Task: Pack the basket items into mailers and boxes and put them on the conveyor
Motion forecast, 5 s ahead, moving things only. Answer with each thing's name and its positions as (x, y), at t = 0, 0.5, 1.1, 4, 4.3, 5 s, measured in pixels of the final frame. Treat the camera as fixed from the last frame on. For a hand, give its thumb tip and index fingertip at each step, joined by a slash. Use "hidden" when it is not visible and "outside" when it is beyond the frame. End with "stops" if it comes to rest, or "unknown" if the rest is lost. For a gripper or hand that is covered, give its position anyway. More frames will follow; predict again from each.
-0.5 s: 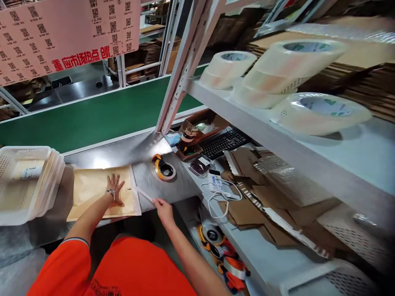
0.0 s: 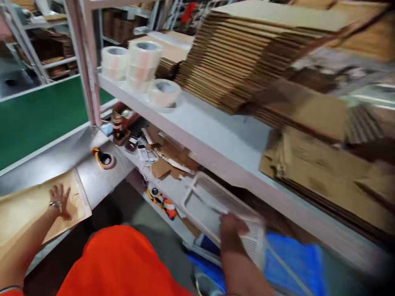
tan padded mailer: (42, 212) (50, 207) (60, 208) (50, 190) (49, 185) (49, 185)
white shipping label: outside outside outside outside (20, 211) (43, 199)
left hand: (70, 217)/(70, 188) (76, 216)/(73, 189) (81, 217)/(80, 189) outside (38, 214)/(22, 206) (59, 194)/(58, 196)

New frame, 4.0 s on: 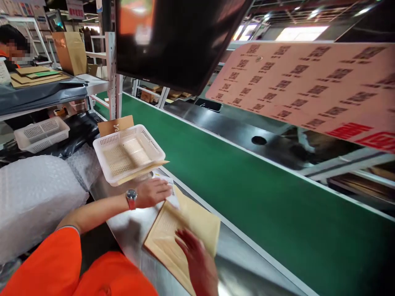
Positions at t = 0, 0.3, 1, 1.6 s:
white shipping label: (168, 191) (173, 231) (184, 250) (186, 266)
left hand: (165, 195)/(170, 195) (166, 242)/(170, 220) (194, 272)/(187, 263) (183, 265)/(180, 247)
right hand: (193, 239)/(180, 231) (178, 236)/(169, 235) (206, 288)/(191, 278) (197, 278)/(184, 271)

